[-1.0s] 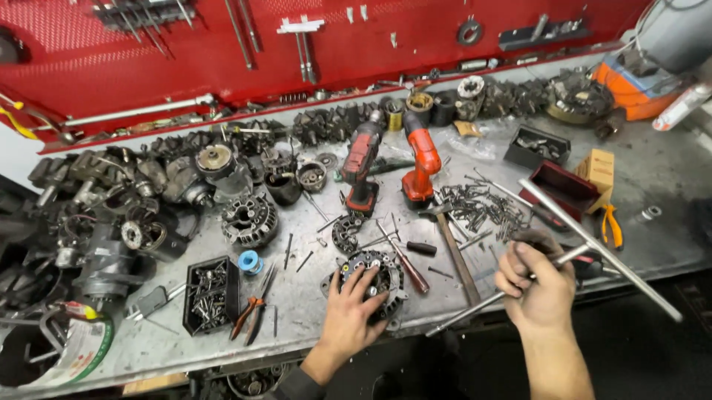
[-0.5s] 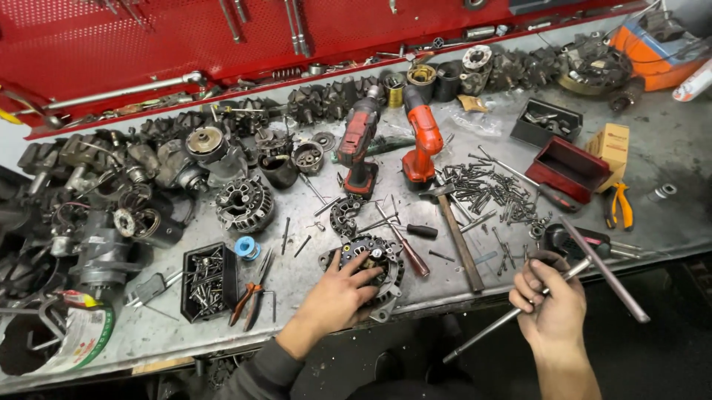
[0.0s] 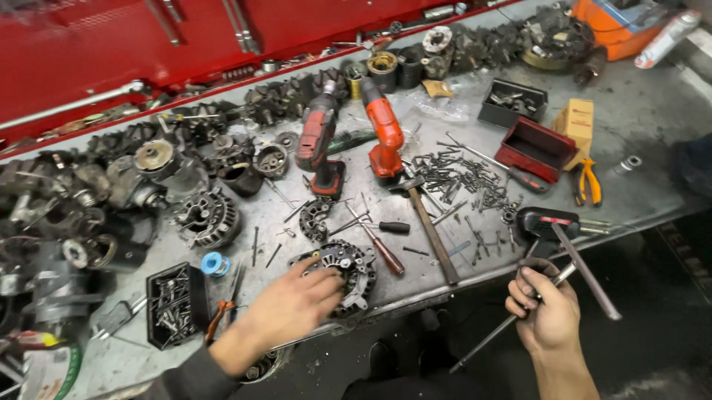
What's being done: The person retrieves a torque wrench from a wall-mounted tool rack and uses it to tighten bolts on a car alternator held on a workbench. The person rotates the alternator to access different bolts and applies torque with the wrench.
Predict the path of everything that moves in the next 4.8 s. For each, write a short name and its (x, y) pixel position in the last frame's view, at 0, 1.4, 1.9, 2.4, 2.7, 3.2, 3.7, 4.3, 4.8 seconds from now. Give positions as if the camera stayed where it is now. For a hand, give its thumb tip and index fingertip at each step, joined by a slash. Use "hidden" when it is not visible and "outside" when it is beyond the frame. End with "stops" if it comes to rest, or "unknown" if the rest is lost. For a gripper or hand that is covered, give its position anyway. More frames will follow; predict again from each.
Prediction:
steel T-handle socket wrench: (556, 280) (518, 255) (378, 248) (353, 233) (364, 242) (363, 265) (392, 272) (369, 259) (355, 281)
car alternator with black rectifier plate: (337, 278) (336, 282) (314, 289) (316, 284) (319, 284) (295, 299) stops
left hand: (326, 306)/(332, 294) (359, 317)/(309, 256) (358, 312)/(297, 265) (362, 304)/(292, 273) (355, 309)/(295, 262) (359, 325)/(349, 276) (381, 294)/(382, 270) (371, 285)/(370, 259) (365, 302)/(361, 281)
right hand: (530, 273)/(528, 267) (522, 253)/(490, 224) (362, 230)/(338, 211) (337, 214)/(329, 220) (357, 211)/(352, 196) (314, 309)/(284, 251) (367, 299)/(352, 271) (320, 281)/(326, 249) (307, 310)/(307, 284)

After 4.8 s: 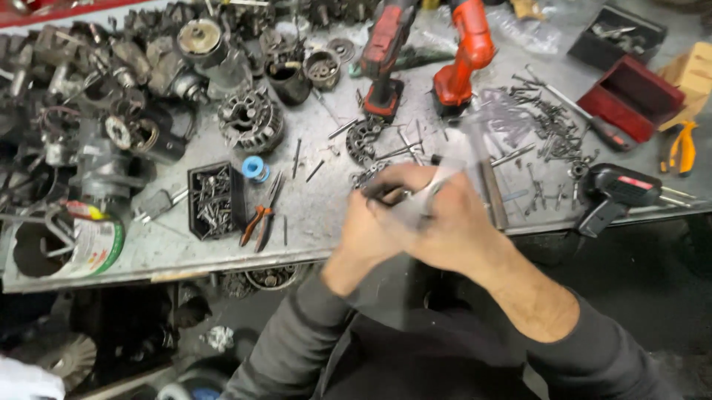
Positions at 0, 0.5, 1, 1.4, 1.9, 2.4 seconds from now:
steel T-handle socket wrench: (421, 200) (395, 193) (377, 196) (385, 175) (485, 143) (631, 194)
car alternator with black rectifier plate: (384, 198) (384, 198) (384, 198) (376, 214) (382, 204) (388, 196)
left hand: (419, 225)/(419, 203) (400, 214)/(389, 204) (400, 214)/(393, 195) (395, 257)/(379, 200) (383, 240)/(380, 179) (389, 250)/(392, 243)
right hand: (375, 218)/(377, 191) (368, 212)/(370, 182) (364, 211)/(353, 184) (353, 198)/(349, 169) (428, 148)/(428, 137) (586, 183)/(583, 183)

